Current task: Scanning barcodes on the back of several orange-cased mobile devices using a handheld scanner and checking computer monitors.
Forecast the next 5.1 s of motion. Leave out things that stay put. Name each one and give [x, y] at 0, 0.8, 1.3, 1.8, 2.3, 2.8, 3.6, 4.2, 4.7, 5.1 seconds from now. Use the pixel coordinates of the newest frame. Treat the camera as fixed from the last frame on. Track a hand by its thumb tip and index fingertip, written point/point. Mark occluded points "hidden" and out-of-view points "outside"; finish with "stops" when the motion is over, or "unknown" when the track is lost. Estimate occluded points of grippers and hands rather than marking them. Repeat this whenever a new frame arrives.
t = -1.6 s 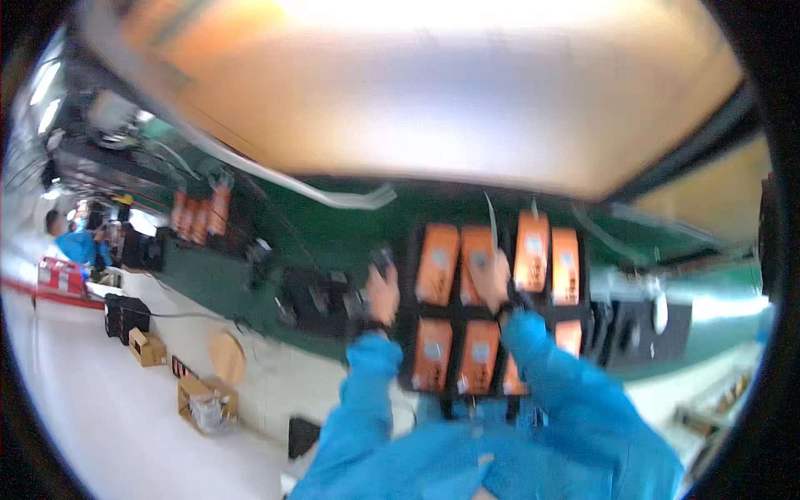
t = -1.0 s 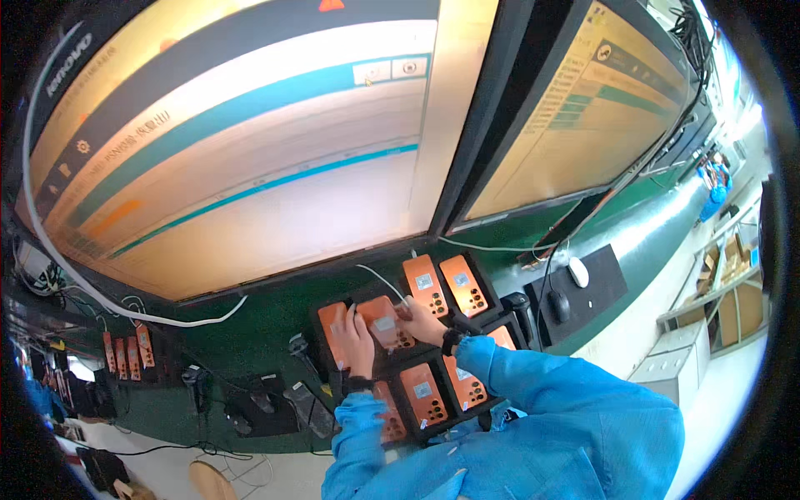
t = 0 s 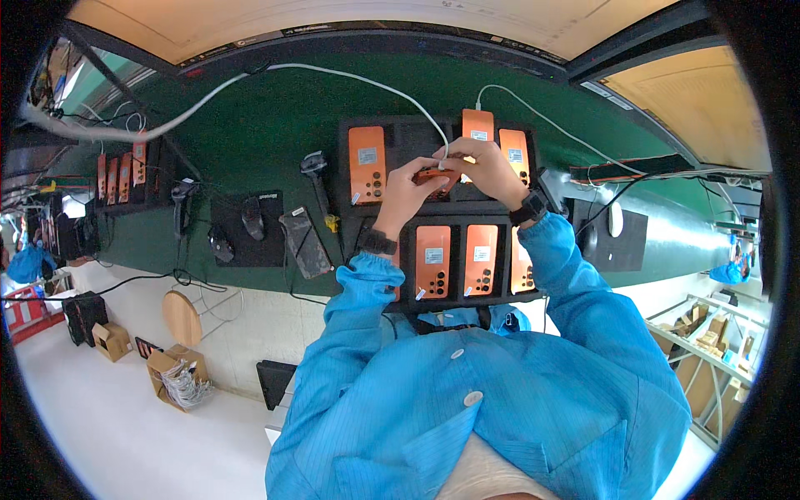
orange phone: [435, 182] [432, 173] [421, 139] stops
orange phone: [476, 135] [476, 135] [478, 153] [472, 164] stops
orange phone: [521, 262] [521, 262] [521, 262] [521, 262] [533, 257] [535, 259] [521, 258] [558, 278] [562, 278] [544, 268]
black barcode scanner: [548, 187] [548, 187] [549, 202] [550, 211] [551, 217] [539, 267] [553, 217] [569, 221] [569, 221] hidden
white USB cable: [375, 84] [376, 87] [431, 72] stops
white USB cable: [538, 112] [538, 112] [534, 127] [556, 182] [593, 213] [585, 269] [583, 225] [590, 286] [590, 280] [593, 248]
left hand: [444, 179]/[439, 167] [429, 159]/[418, 136] [417, 170]/[409, 154] [489, 231]/[488, 215] [516, 250]/[510, 205] [518, 248]/[510, 207] [507, 243]/[497, 241] [538, 260]/[537, 250] [538, 258]/[537, 249] [521, 242]/[512, 229]
right hand: [447, 162]/[442, 157] [449, 142]/[447, 131] [478, 109]/[477, 114] [542, 144]/[535, 146] [542, 232]/[555, 230] [531, 286]/[543, 277] [543, 240]/[542, 239] [554, 239]/[550, 233] [552, 244]/[548, 239] [538, 224]/[540, 207]

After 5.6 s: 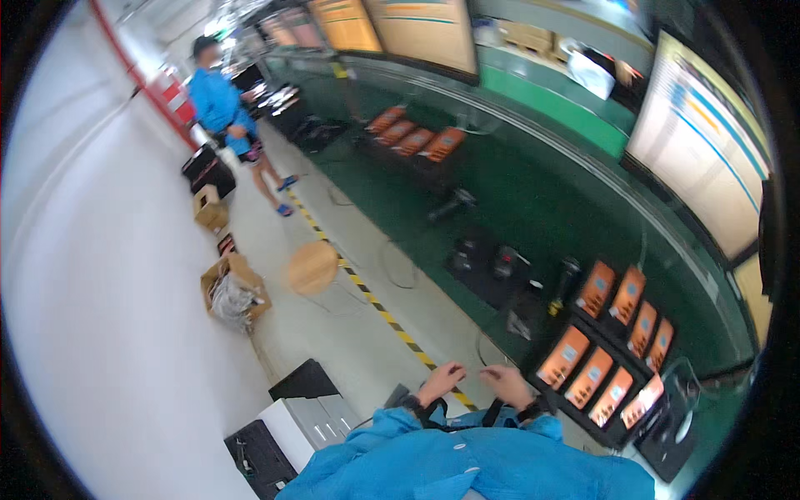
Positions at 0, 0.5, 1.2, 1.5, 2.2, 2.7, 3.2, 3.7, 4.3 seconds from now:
orange phone: [442, 144] [442, 144] [442, 144] [442, 144] [442, 144] [442, 144] [433, 155] [417, 154] [415, 149]
white USB cable: hidden [467, 131] [467, 131] [467, 131] [467, 131] [467, 131] [467, 131] [454, 155] [463, 159]
left hand: [463, 370]/[464, 368] [369, 323]/[374, 325] [350, 187]/[351, 191] [357, 150]/[360, 151] [374, 138]/[375, 147] [371, 139]/[373, 148] [367, 144]/[371, 139] [396, 155]/[403, 145] [417, 162]/[427, 141]
right hand: [486, 376]/[485, 370] [335, 262]/[335, 262] [437, 196]/[454, 196] [448, 192]/[466, 198] [459, 194]/[472, 202] [453, 197]/[469, 213] [457, 150]/[465, 156] [448, 154]/[451, 162] [460, 156]/[461, 163]

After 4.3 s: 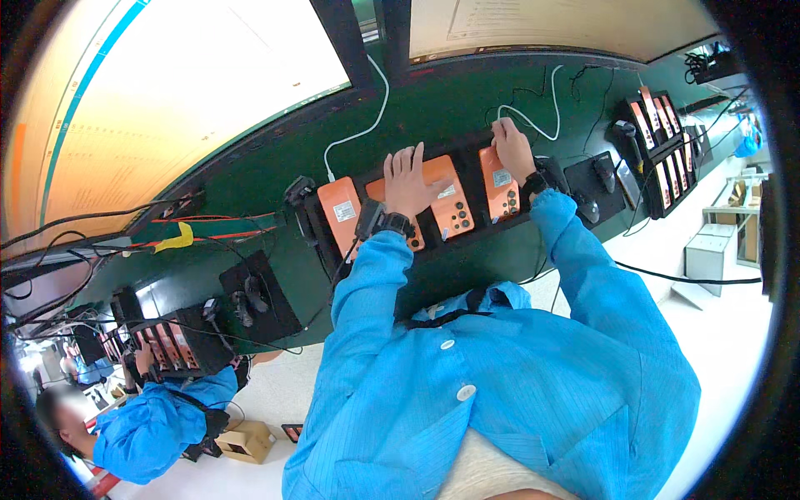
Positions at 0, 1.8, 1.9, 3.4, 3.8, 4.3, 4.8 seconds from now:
orange phone: [448, 196] [448, 196] [448, 196] [450, 199] [456, 194] [463, 204] [465, 209]
black barcode scanner: hidden [476, 190] [476, 190] [531, 162] [531, 173] stops
white USB cable: [548, 136] [543, 118] [542, 118] [551, 108] [571, 107] [538, 114] [537, 127]
left hand: [450, 182]/[420, 143] [437, 175]/[420, 143] [436, 176]/[420, 144] [447, 195]/[424, 168] [452, 191]/[432, 191] [458, 190]/[456, 179] [460, 196]/[458, 183]
right hand: [498, 125]/[498, 130] [476, 215]/[491, 202] [476, 216]/[491, 202] [520, 184]/[535, 175] [541, 171]/[547, 171] [475, 156]/[472, 157] [466, 175]/[464, 171]

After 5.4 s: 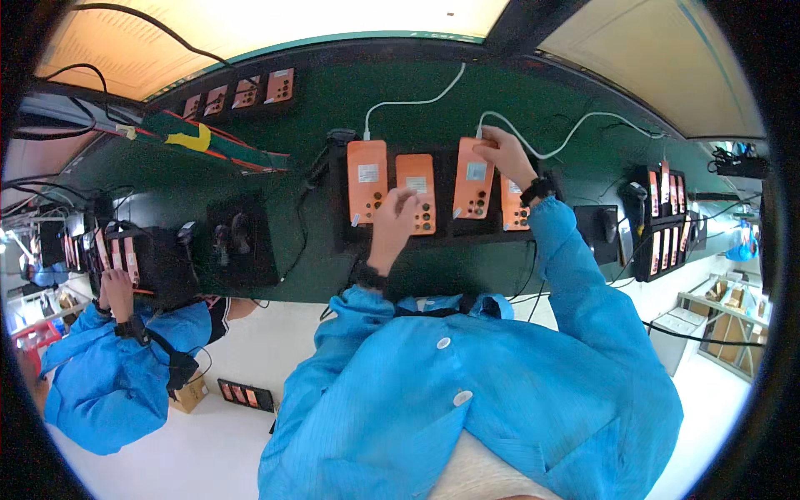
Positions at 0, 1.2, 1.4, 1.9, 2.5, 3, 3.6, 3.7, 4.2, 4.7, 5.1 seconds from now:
orange phone: [416, 191] [416, 191] [416, 191] [416, 191] [416, 195] [414, 196] [426, 215] [423, 217] [429, 213] [424, 218] [419, 183]
black barcode scanner: [332, 147] [323, 192] [376, 210] [400, 206] [304, 180] [318, 189] stops
white USB cable: [550, 154] [537, 140] stops
white USB cable: [422, 101] [455, 111] [463, 108] [452, 112] [481, 120] [488, 119] [517, 121] [514, 119] [517, 130] [515, 133] [439, 101]
left hand: [413, 201]/[412, 193] [331, 213]/[327, 212] [389, 235]/[382, 231] [411, 228]/[404, 231] [325, 194]/[306, 193] [332, 182]/[310, 172] [431, 192]/[428, 182] [431, 196]/[429, 185] [426, 200]/[425, 190] [424, 203]/[420, 191] [383, 220]/[379, 209]
right hand: [478, 152]/[479, 131] [422, 182]/[431, 165] [423, 183]/[433, 167] [424, 176]/[424, 162] [414, 198]/[429, 174] [428, 192]/[431, 185] [455, 178]/[453, 174] [446, 177]/[443, 173] [433, 181]/[428, 178] [433, 191]/[428, 187] [421, 167]/[429, 130]

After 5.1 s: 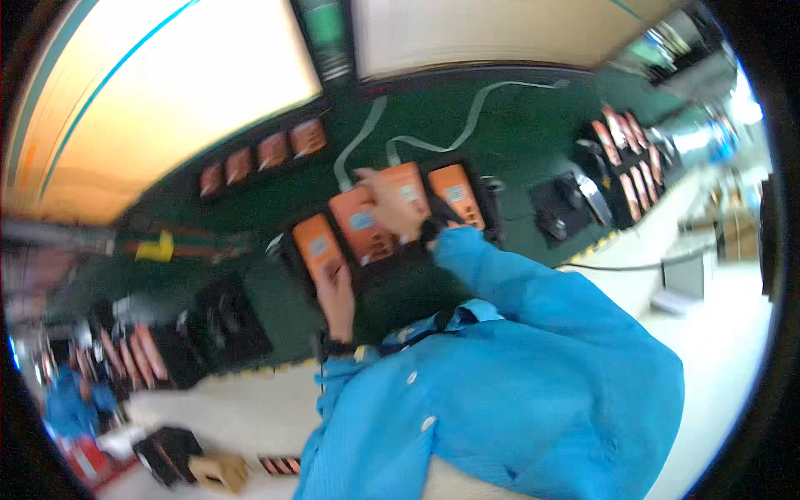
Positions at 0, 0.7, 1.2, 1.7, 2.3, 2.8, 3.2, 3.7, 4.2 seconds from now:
black tray of four orange phones: [260, 156] [260, 156] [260, 156] hidden hidden [280, 189] [308, 210] [389, 234] [414, 226]
left hand: [344, 267]/[337, 258] [346, 271]/[342, 267] [343, 262]/[337, 258] [310, 170]/[300, 166] [300, 163]/[294, 164] [239, 197]/[233, 198] [247, 229]/[253, 221] [408, 285]/[415, 288] [511, 329]/[500, 330]
right hand: [361, 209]/[356, 174] [423, 277]/[416, 258] [431, 279]/[422, 255] [433, 281]/[424, 259] [430, 281]/[423, 261] [428, 280]/[419, 259] [405, 248]/[398, 222] [495, 206]/[497, 186] [553, 334]/[538, 329]

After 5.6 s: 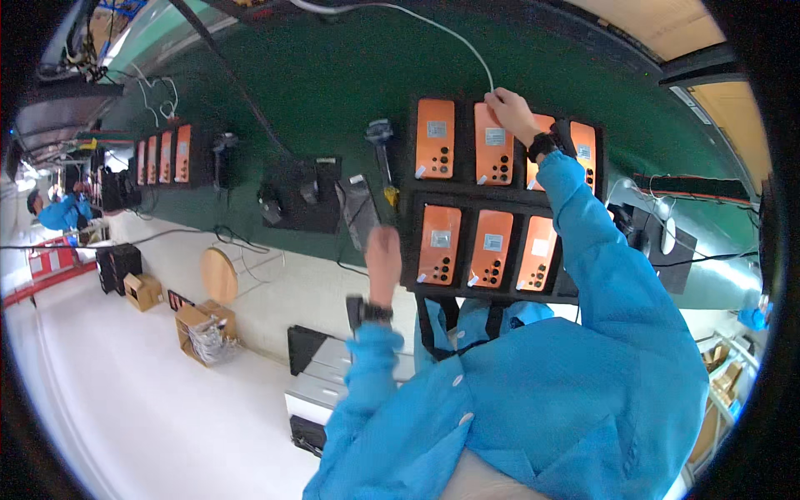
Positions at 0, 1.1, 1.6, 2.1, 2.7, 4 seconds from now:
black barcode scanner with yellow tag: [381, 144] [427, 271] [433, 267] [430, 260] [429, 259] [386, 196]
white USB cable: [444, 29] [349, 184] [336, 178] [331, 165] [360, 166] [435, 102]
left hand: [396, 231]/[390, 229] [436, 284]/[428, 276] [440, 281]/[432, 276] [440, 273]/[432, 277] [440, 269]/[430, 268] [448, 246]/[449, 234]
right hand: [493, 89]/[498, 97] [447, 233]/[453, 212] [443, 234]/[452, 214] [446, 224]/[449, 215] [451, 228]/[461, 212] [458, 235]/[456, 225]

